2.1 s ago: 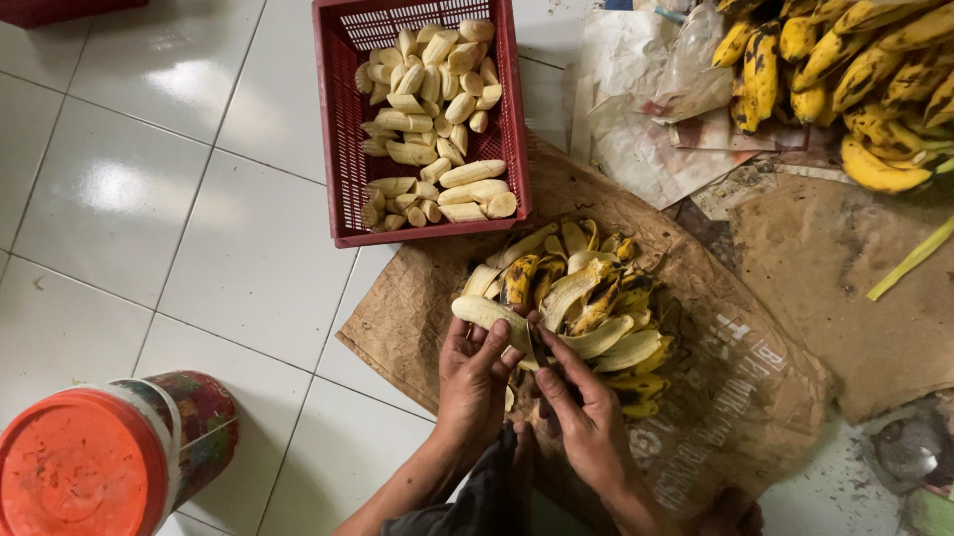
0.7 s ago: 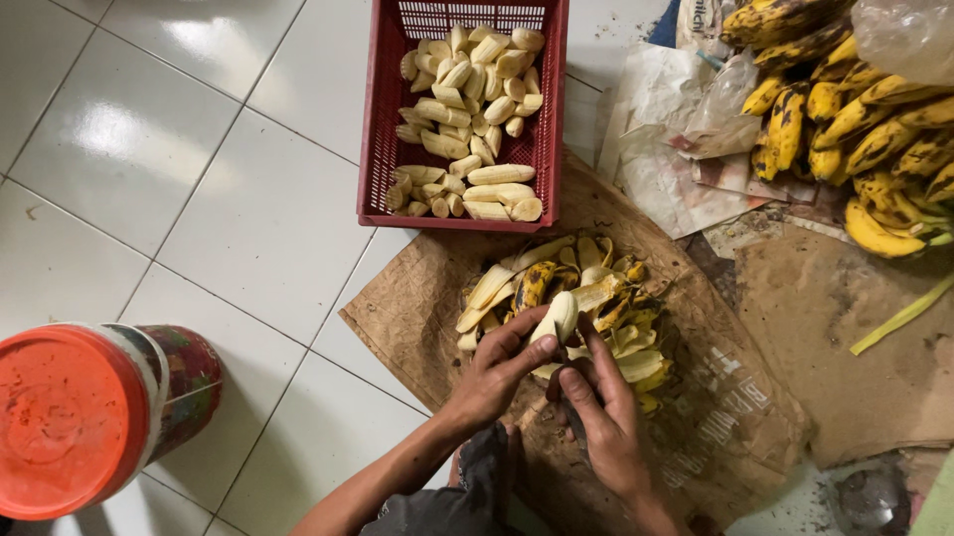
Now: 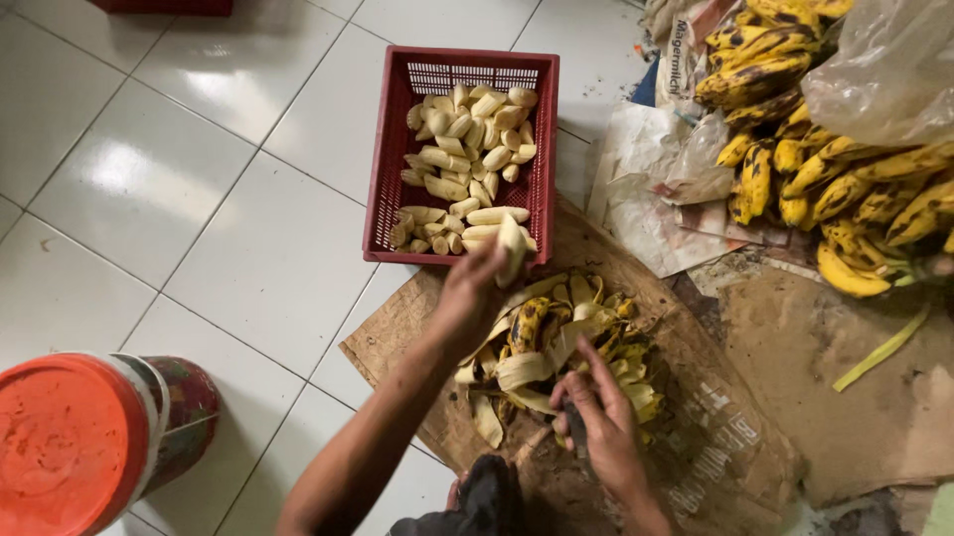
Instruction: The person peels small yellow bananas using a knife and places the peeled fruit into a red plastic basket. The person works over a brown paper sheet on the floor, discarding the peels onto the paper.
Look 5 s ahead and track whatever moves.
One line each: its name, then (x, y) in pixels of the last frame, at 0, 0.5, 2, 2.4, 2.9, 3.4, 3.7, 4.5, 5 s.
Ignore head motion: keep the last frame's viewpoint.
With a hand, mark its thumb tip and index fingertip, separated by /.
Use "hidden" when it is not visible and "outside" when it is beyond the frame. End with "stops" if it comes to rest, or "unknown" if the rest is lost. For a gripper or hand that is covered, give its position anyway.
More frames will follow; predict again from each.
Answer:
small knife with dark handle: (574, 412) (569, 405) (560, 387) (584, 411) (675, 414) (573, 408) (573, 407) (600, 408) (590, 428)
small peeled banana: (510, 249) (553, 325) (553, 318) hidden hidden hidden hidden hidden hidden
small yellow banana: (526, 326) (526, 326) (526, 326) (526, 326) (537, 315) (553, 350) (546, 365) (534, 361) (536, 371)
left hand: (504, 248)/(515, 227) (550, 344)/(554, 312) (542, 333)/(552, 301) (459, 214)/(460, 189) (546, 311)/(529, 282) (558, 374)/(566, 324) (564, 388)/(563, 349) (538, 372)/(542, 338) (545, 407)/(542, 335)
right hand: (575, 375)/(582, 335) (566, 370)/(580, 323) (558, 352)/(565, 316) (588, 365)/(589, 332) (697, 372)/(675, 350) (578, 391)/(584, 354) (577, 396)/(579, 370) (606, 394)/(607, 345) (581, 402)/(562, 363)

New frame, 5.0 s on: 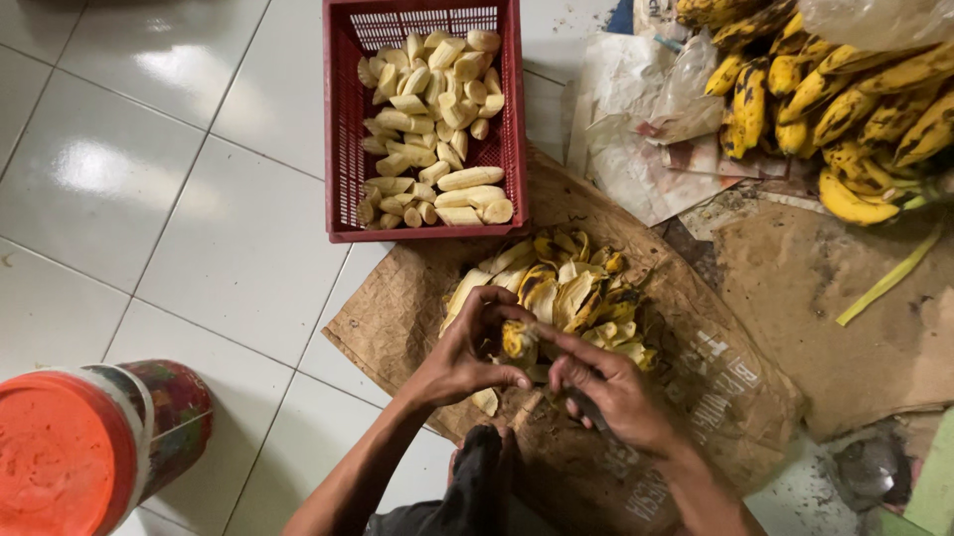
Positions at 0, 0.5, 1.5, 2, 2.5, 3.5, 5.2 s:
small knife with dark handle: (574, 393) (595, 350) (568, 393) (540, 401) (531, 397) (544, 370) (557, 381)
small yellow banana: (516, 341) (492, 359) (444, 316) (488, 306) (498, 327) (512, 284) (449, 180)
left hand: (525, 378)/(517, 304) (495, 387)/(490, 334) (439, 325)/(458, 291) (494, 329)/(507, 300) (503, 345)/(518, 320) (513, 299)/(521, 268) (457, 208)/(457, 188)
right hand: (563, 368)/(541, 329) (595, 309)/(585, 274) (574, 354)/(543, 343) (537, 366)/(542, 317) (522, 367)/(532, 311) (533, 329)/(548, 281) (557, 340)/(564, 303)

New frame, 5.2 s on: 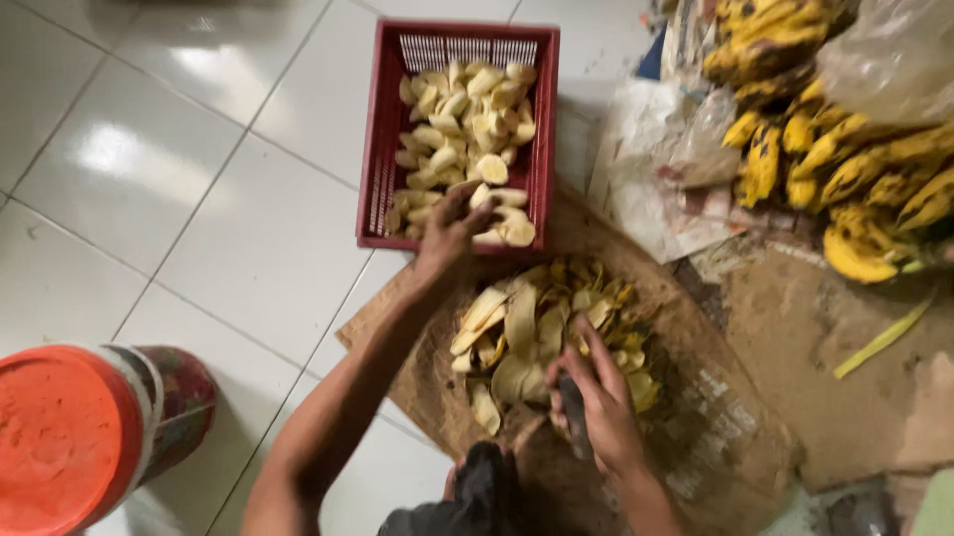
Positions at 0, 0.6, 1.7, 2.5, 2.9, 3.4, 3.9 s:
small knife with dark handle: (571, 396) (762, 382) (674, 484) (688, 440) (676, 449) (668, 456) (651, 442)
small yellow banana: hidden hidden (671, 421) (609, 394) (618, 405) (614, 428) (572, 398)
left hand: (487, 218)/(488, 199) (546, 410)/(564, 392) (657, 439)/(680, 398) (621, 419)/(628, 379) (619, 424)/(628, 386) (625, 451)/(627, 410) (559, 413)/(554, 383)
right hand: (576, 355)/(582, 320) (800, 355)/(764, 329) (686, 459)/(681, 422) (692, 401)/(673, 408) (664, 453)/(643, 394) (663, 415)/(639, 376) (657, 405)/(628, 399)

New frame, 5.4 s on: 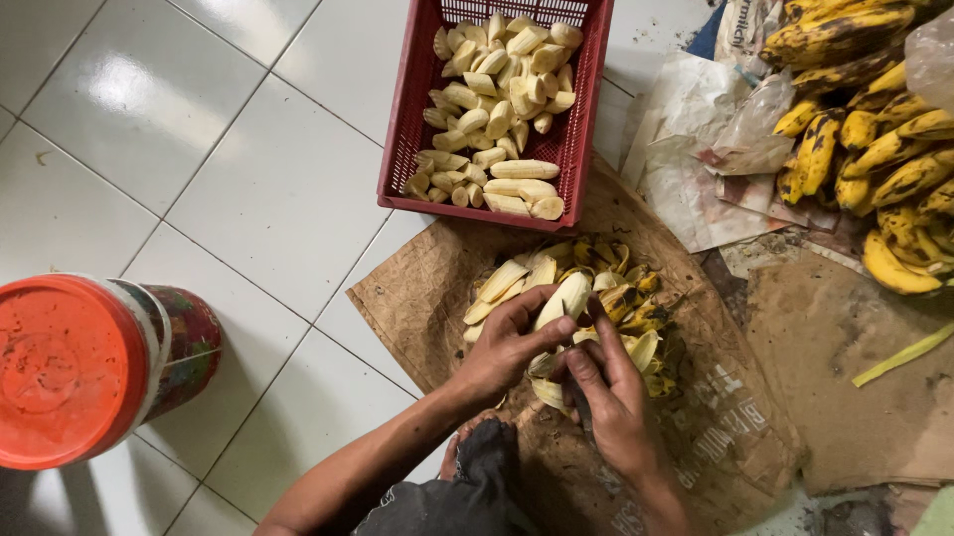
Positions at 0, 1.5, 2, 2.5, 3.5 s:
small knife with dark handle: (578, 387) (594, 372) (587, 366) (608, 391) (661, 474)
small yellow banana: (560, 308) (548, 195) (578, 275) hidden hidden
left hand: (563, 325)/(571, 304) (545, 197)/(555, 173) (571, 294)/(584, 260) (505, 193)/(508, 159) (624, 492)/(645, 482)
right hand: (576, 351)/(593, 302) (599, 325)/(609, 286) (588, 326)/(607, 279) (622, 344)/(621, 310) (693, 495)/(708, 471)

